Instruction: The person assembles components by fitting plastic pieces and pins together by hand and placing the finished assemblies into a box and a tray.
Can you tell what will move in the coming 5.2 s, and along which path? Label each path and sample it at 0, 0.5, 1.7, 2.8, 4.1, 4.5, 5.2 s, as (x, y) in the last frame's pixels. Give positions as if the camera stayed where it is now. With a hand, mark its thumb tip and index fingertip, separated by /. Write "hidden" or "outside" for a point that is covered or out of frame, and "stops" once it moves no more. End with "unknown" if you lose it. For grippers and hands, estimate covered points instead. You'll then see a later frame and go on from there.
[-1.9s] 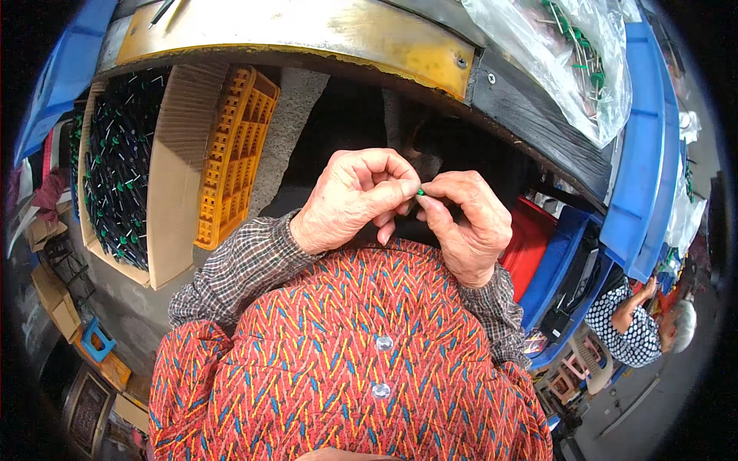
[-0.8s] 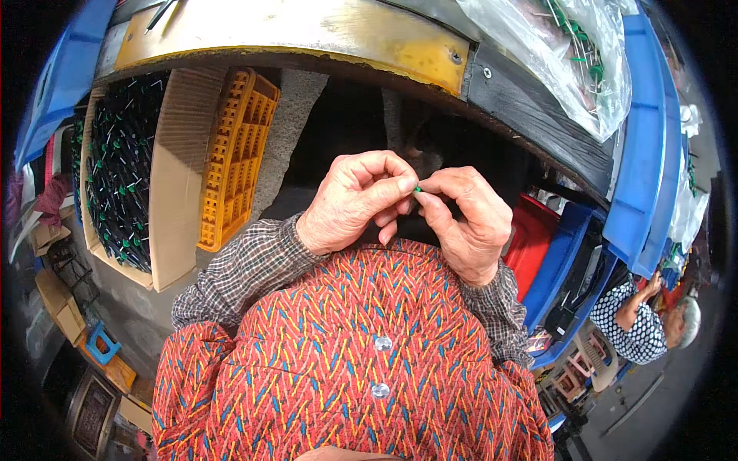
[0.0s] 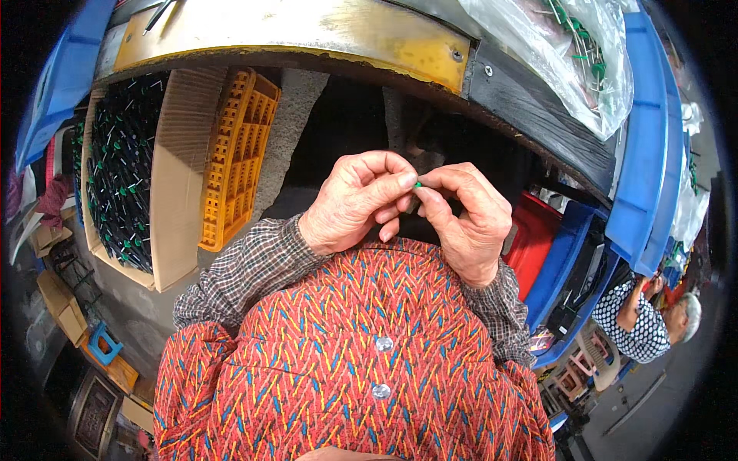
small green plastic cap: (417, 184) (425, 181) (436, 172) (452, 184) (423, 187) stops
black plastic strip with round end: hidden hidden outside (430, 158) (422, 176) stops
left hand: (407, 173)/(411, 181) (405, 168)/(411, 177) outside (414, 188)/(425, 165) (413, 201)/(418, 180) stops
right hand: (419, 190)/(427, 179) (429, 188)/(430, 175) (439, 180)/(447, 166) (453, 192)/(464, 180) (434, 190)/(437, 185) stops

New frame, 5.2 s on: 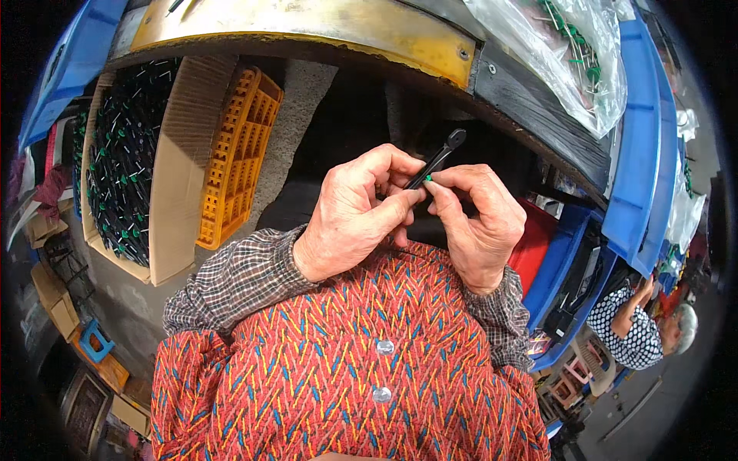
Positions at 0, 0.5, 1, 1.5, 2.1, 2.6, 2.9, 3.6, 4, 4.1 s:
black plastic strip with round end: (427, 172) (428, 173) (428, 175) (427, 176) (407, 206) (430, 176) (439, 166) (459, 148) (492, 159) (494, 163)
black plastic strip with round end: (176, 5) (176, 5) (176, 5) (176, 5) (176, 5) outside outside outside (315, 49) (334, 72)
metal pin with green gear: outside outside outside outside outside outside outside outside (373, 77) (390, 102)
left hand: (415, 196)/(422, 174) (417, 194)/(424, 177) (414, 202)/(424, 189) (415, 193)/(422, 179) (399, 210)/(410, 208) outside outside outside (352, 55)/(372, 43) (371, 80)/(390, 71)
right hand: (436, 186)/(440, 180) (436, 184)/(445, 178) (427, 182)/(434, 170) (445, 179)/(453, 161) (430, 216)/(423, 188) (435, 198)/(435, 177) (438, 190)/(440, 172) (454, 176)/(456, 156) (477, 178)/(480, 159) (479, 179)/(482, 158)

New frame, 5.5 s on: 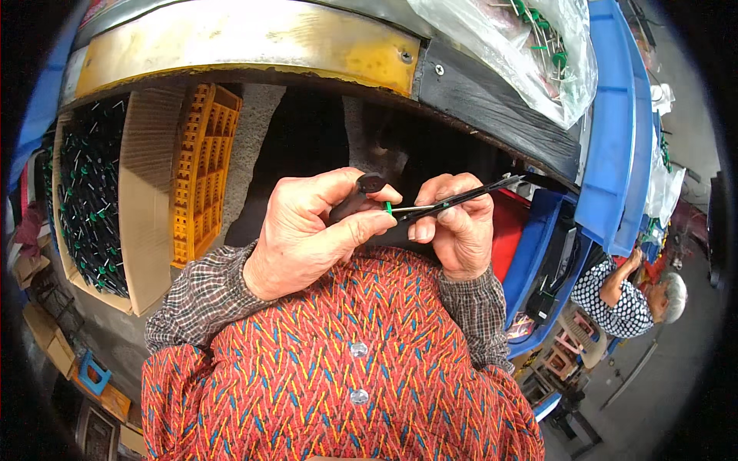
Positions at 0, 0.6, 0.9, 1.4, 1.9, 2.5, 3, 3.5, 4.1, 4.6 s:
black plastic strip with round end: (351, 203) (365, 204) (365, 204) (365, 204) (363, 204) (368, 207) (358, 207) (375, 205) stops
metal pin with green gear: (391, 210) (402, 208) (402, 208) (401, 209) (399, 208) (402, 209) (396, 209) (402, 205) stops
left hand: (381, 221)/(387, 199) (393, 216)/(398, 196) (391, 218)/(397, 197) (393, 218)/(397, 200) (387, 217)/(394, 200) (395, 213)/(401, 197) (387, 215)/(390, 202) (393, 210)/(396, 193) stops
right hand: (448, 217)/(443, 195) (443, 216)/(443, 192) (440, 217)/(442, 192) (439, 218)/(440, 193) (435, 217)/(436, 197) (430, 214)/(431, 196) (440, 210)/(439, 193) (447, 199)/(445, 184) (435, 206)/(432, 187) (437, 207)/(434, 188)

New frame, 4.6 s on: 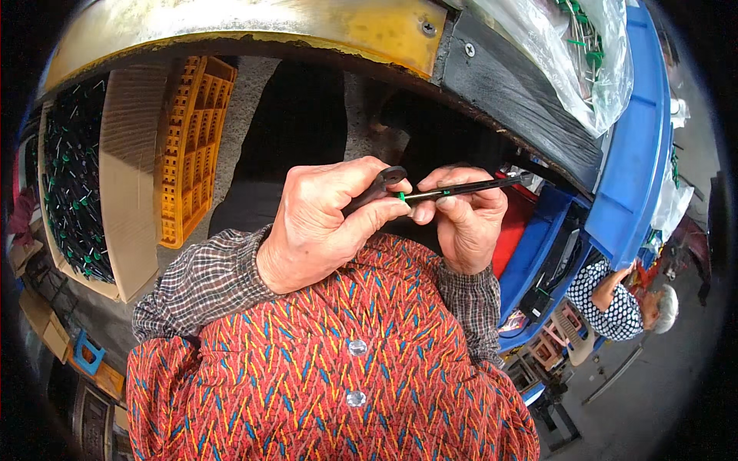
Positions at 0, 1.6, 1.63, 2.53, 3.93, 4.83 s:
small green plastic cap: (446, 191) (442, 187) (441, 186) hidden (440, 186) (425, 191)
black plastic strip with round end: (455, 189) (451, 184) (451, 184) (441, 188) (450, 183) (436, 187)
black plastic strip with round end: (368, 194) (372, 194) (372, 194) (382, 191) (371, 185) (380, 185)
right hand: (443, 202)/(441, 181) (442, 195)/(439, 175) (443, 195)/(439, 175) (425, 193)/(428, 174) (438, 196)/(434, 174) (424, 197)/(423, 181)

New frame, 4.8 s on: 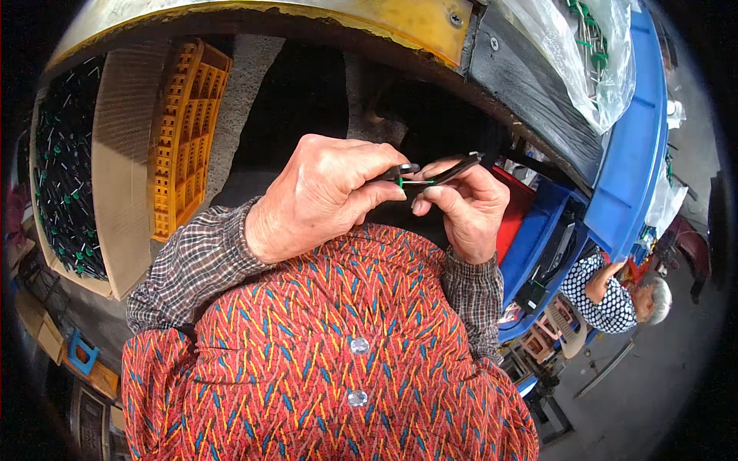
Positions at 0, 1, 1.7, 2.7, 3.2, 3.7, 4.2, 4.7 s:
small green plastic cap: (430, 182) hidden hidden hidden hidden hidden (409, 181) hidden
black plastic strip with round end: (441, 177) (418, 188) (414, 190) (413, 204) (410, 190) (413, 211) (413, 189) (416, 193)
black plastic strip with round end: (387, 174) (383, 209) (386, 218) (382, 219) (342, 188) (360, 226) (369, 193) (348, 180)
metal pin with green gear: (402, 182) (402, 195) (400, 198) (398, 202) (378, 196) (385, 207) (393, 185) (381, 187)
left hand: (396, 185)/(404, 171) (369, 211)/(389, 197) (373, 212)/(389, 199) (369, 215)/(386, 204) (371, 205)/(377, 195) (367, 225)/(383, 214) (368, 199)/(385, 185) (372, 195)/(383, 178)
right hand: (428, 187)/(428, 172) (422, 194)/(413, 192) (415, 190)/(409, 202) (414, 188)/(399, 174) (407, 195)/(404, 185) (405, 184)/(410, 219) (416, 174)/(398, 170) (414, 186)/(402, 173)

